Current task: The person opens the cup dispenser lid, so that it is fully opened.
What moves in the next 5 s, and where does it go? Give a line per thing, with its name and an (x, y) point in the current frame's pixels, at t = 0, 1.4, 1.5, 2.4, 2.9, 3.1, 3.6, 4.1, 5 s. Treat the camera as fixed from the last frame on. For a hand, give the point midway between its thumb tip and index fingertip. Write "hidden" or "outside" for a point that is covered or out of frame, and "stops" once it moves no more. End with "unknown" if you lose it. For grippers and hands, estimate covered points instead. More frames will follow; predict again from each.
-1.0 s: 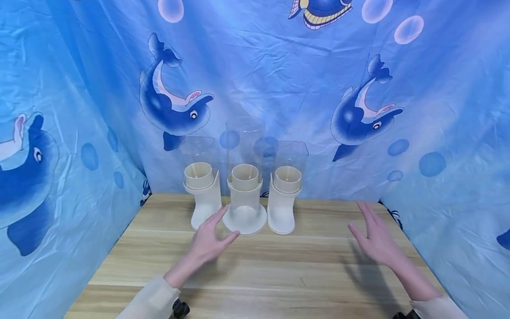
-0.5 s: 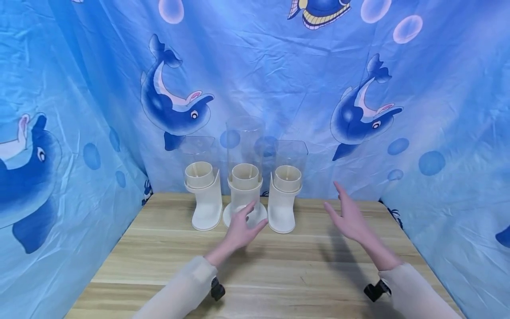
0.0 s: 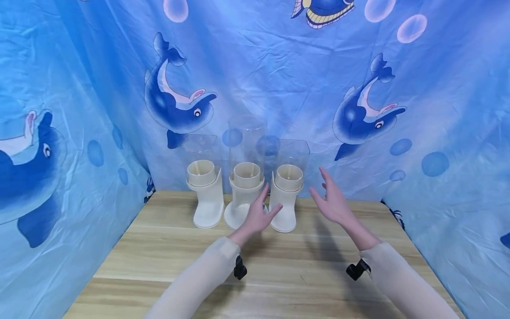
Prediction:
cream cup dispenser with oblong base: (286, 197) (289, 201) (290, 203) (286, 234) (283, 242) stops
clear squarish dispenser lid: (292, 159) (298, 160) (299, 162) (298, 188) (293, 198) stops
left hand: (270, 194) (282, 176) (282, 179) (276, 211) (272, 220) (272, 221) (266, 214) (267, 198) (264, 200)
right hand: (312, 176) (304, 171) (305, 173) (306, 206) (302, 216) (301, 217) (301, 215) (300, 213) (304, 214)

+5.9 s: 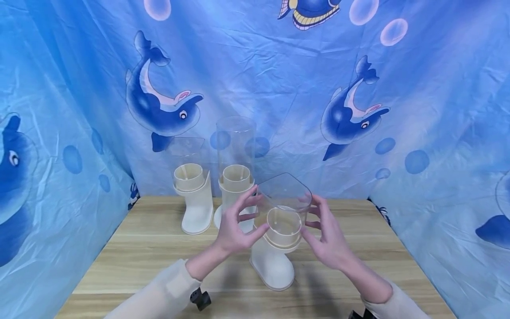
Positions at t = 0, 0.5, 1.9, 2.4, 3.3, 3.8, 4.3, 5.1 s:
left hand: (258, 208) (267, 214) (273, 212) (271, 213) (268, 219) stops
right hand: (300, 213) (302, 214) (303, 215) (304, 215) (268, 196) (268, 202) (268, 198) (271, 192)

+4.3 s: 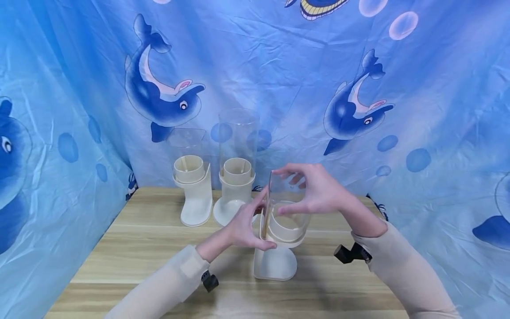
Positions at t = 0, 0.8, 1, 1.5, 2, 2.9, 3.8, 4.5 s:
clear squarish dispenser lid: (291, 198) (292, 196) (303, 182) (344, 167) (339, 182) (327, 202) (326, 209) (325, 210)
left hand: (269, 214) (268, 215) (271, 217) (277, 213) (286, 214) (289, 218) (291, 221) (287, 218)
right hand: (271, 194) (274, 188) (286, 174) (328, 147) (329, 166) (323, 180) (320, 186) (322, 185)

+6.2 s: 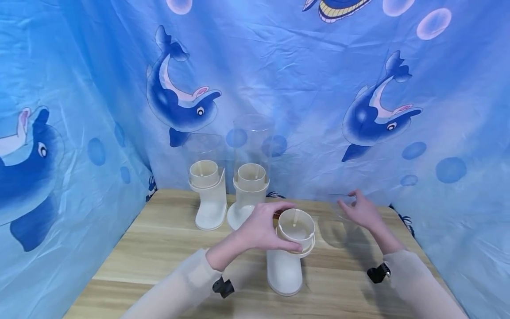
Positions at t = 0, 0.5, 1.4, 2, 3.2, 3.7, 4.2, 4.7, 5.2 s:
cream cup dispenser with oblong base: (290, 250) (290, 247) (298, 217) (304, 208) stops
left hand: (296, 228) (297, 227) (305, 193) (309, 184) (286, 169) (240, 163) (239, 171) (243, 174) (244, 174)
right hand: (342, 198) (341, 198) (342, 198) (342, 199) (342, 196) (340, 156) (278, 142) (255, 143) (254, 144)

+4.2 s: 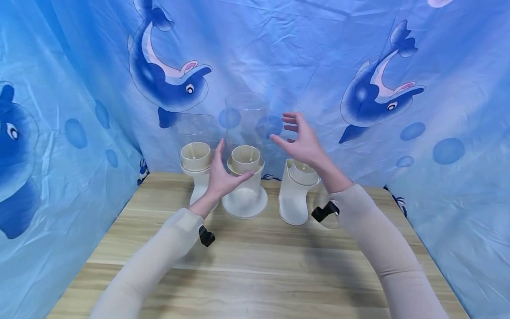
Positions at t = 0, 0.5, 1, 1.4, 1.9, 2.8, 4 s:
round-based cream cup dispenser with tall clear lid: (245, 163) (245, 164) (244, 164) (248, 167) (255, 177) (272, 206) (273, 206)
left hand: (232, 155) (237, 158) (238, 159) (240, 162) (246, 171) (258, 202) (258, 205)
right hand: (273, 124) (249, 126) (248, 126) (250, 127) (260, 136) (279, 171) (283, 174)

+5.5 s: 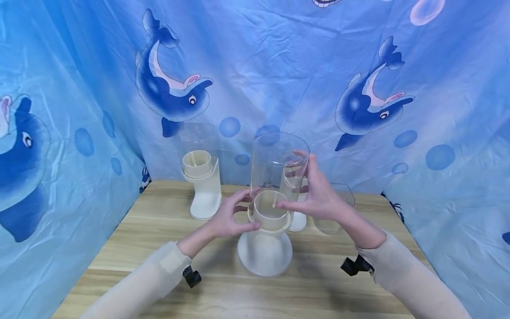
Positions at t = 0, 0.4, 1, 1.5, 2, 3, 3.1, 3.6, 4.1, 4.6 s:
left hand: (256, 208) (256, 210) (256, 212) (255, 213) (252, 213) (250, 217) stops
right hand: (281, 178) (282, 178) (283, 180) (284, 181) (286, 182) (286, 184) (287, 186) (284, 187) (285, 187) (286, 190)

